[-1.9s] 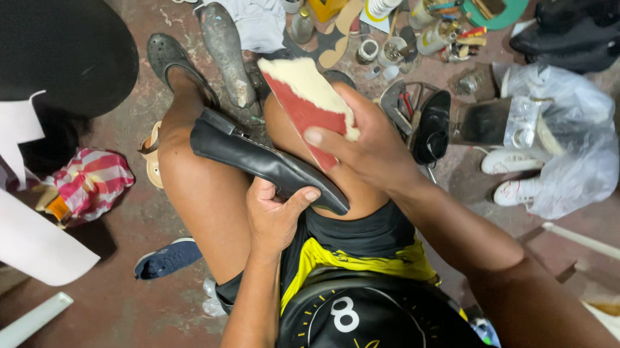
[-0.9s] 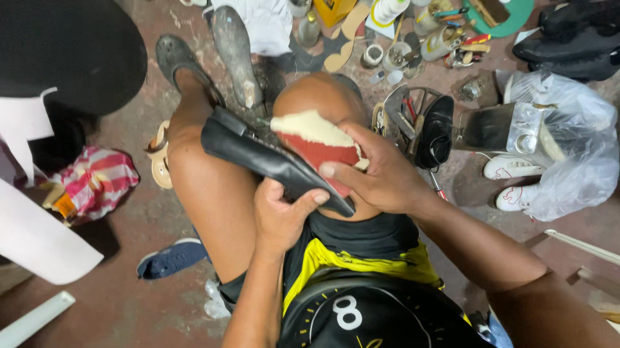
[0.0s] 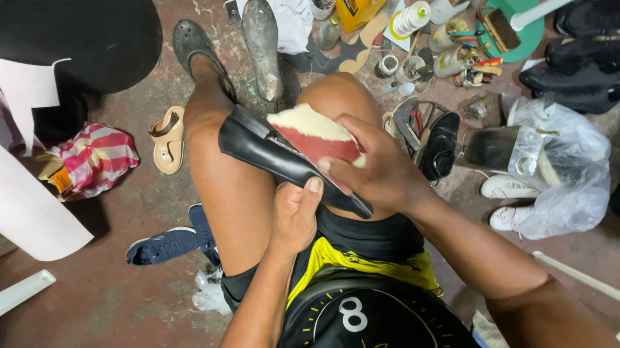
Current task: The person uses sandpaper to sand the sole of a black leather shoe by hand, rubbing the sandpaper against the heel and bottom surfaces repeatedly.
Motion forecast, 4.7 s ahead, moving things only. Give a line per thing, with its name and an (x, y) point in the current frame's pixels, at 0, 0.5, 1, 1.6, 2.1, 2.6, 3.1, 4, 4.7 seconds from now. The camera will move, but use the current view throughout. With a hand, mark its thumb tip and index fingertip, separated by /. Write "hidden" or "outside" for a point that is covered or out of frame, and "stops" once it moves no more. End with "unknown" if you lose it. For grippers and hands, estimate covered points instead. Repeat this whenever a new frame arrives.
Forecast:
black leather low-heeled shoe: (287, 165) (283, 157) (287, 155) stops
red and cream sandpaper piece: (316, 140) (337, 129) (333, 136) (348, 153) (372, 142) (341, 140) (354, 160) (345, 117) (319, 125)
left hand: (317, 182)/(338, 186) (324, 183)/(328, 179) (322, 177)/(327, 162) (322, 176)/(326, 161) (319, 173)/(322, 163) (318, 169)/(321, 155) (319, 171)/(321, 159) (318, 177)/(322, 164) (319, 176)/(323, 160)
right hand: (315, 162)/(317, 142) (343, 163)/(342, 128) (344, 173)/(335, 141) (348, 181)/(343, 150) (378, 173)/(372, 132) (344, 171)/(344, 135) (353, 186)/(351, 157) (344, 150)/(340, 117) (333, 161)/(332, 136)

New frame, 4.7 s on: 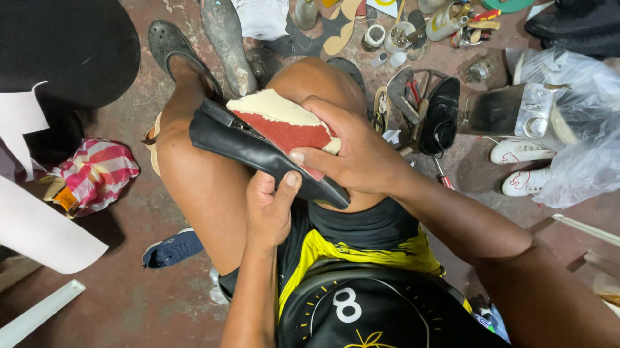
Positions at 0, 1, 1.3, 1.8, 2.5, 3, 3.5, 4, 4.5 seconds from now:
red and cream sandpaper piece: (286, 126) (328, 153) (321, 148) (340, 157) (334, 158) (328, 151) (335, 116) (329, 128) (318, 124)
right hand: (304, 160)/(301, 135) (324, 179)/(320, 152) (324, 176)/(319, 141) (344, 186)/(340, 144) (330, 185)/(327, 158) (327, 179)/(325, 152) (335, 158)/(334, 112) (324, 178)/(321, 135) (314, 176)/(313, 134)

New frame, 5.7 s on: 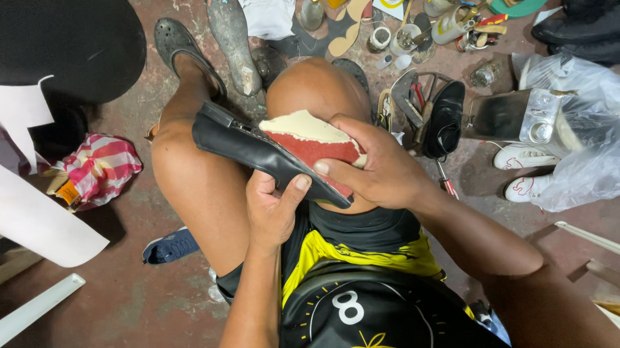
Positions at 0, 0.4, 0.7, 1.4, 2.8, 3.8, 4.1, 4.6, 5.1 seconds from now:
red and cream sandpaper piece: (313, 145) (316, 151) (325, 158) (320, 110) (309, 149) (299, 139) (343, 164) (327, 142) (336, 104)
left hand: (305, 177)/(298, 156) (307, 179)/(300, 154) (309, 180)/(306, 157) (305, 179)/(300, 164) (308, 181)/(304, 157) (306, 180)/(302, 159) (299, 174)/(292, 159) (294, 162)/(289, 150) (290, 162)/(282, 144)
right hand: (323, 167)/(318, 146) (322, 168)/(315, 142) (319, 175)/(318, 149) (325, 148)/(319, 104) (321, 175)/(320, 153) (313, 167)/(311, 144) (343, 183)/(339, 153) (335, 175)/(334, 155) (338, 136)/(334, 101)

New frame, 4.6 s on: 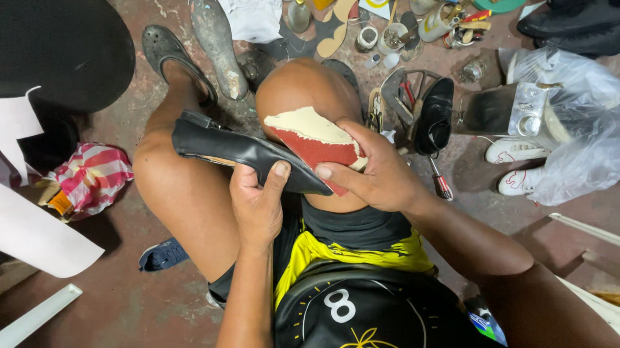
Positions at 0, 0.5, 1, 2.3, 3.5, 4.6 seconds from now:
red and cream sandpaper piece: (316, 142) (323, 105) (307, 139) (308, 106) (302, 128) (295, 116)
left hand: (284, 163)/(278, 152) (280, 164)/(271, 145) (302, 178)/(277, 142) (294, 171)/(272, 143) (291, 166)/(272, 132) (298, 165)/(276, 135)
right hand: (325, 175)/(324, 155) (326, 136)/(322, 102) (320, 174)/(309, 134) (314, 141)/(306, 94) (313, 162)/(306, 122) (304, 154)/(304, 116)

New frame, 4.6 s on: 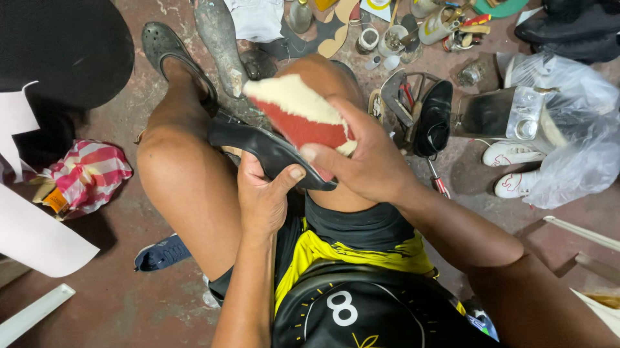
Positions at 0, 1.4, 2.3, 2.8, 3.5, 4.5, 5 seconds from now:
red and cream sandpaper piece: (301, 117) (308, 136) (314, 137) (315, 116) (315, 125) (352, 122) (311, 112)
left hand: (303, 167)/(281, 136) (299, 168)/(277, 130) (299, 169)/(278, 133) (306, 175)/(281, 141) (286, 159)/(282, 143) (292, 171)/(282, 139) (298, 165)/(288, 141)
right hand: (310, 156)/(311, 118) (324, 178)/(319, 148) (322, 172)/(321, 148) (316, 151)/(314, 109) (323, 163)/(314, 124) (345, 157)/(342, 116) (316, 149)/(314, 113)

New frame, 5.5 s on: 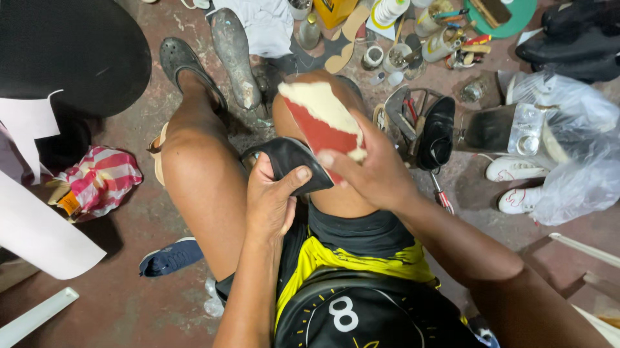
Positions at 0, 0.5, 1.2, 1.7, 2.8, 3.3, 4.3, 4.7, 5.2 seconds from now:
black leather low-heeled shoe: (287, 159) (283, 160) (284, 162) (286, 164) (287, 161) (280, 157) (301, 171) stops
red and cream sandpaper piece: (322, 122) (314, 116) (310, 127) (314, 126) (328, 139) (348, 128) (312, 122) (313, 130) (310, 115)
left hand: (306, 169)/(294, 148) (304, 173)/(292, 152) (307, 175)/(291, 151) (309, 176)/(294, 154) (306, 170)/(294, 149) (293, 163)/(281, 150) (337, 177)/(298, 135) (334, 171)/(297, 132) (334, 177)/(302, 138)
right hand: (323, 154)/(324, 115) (321, 148)/(317, 114) (308, 156)/(306, 122) (318, 163)/(313, 130) (329, 167)/(325, 127) (344, 162)/(341, 119) (316, 154)/(310, 125) (311, 154)/(307, 126) (313, 154)/(313, 121)

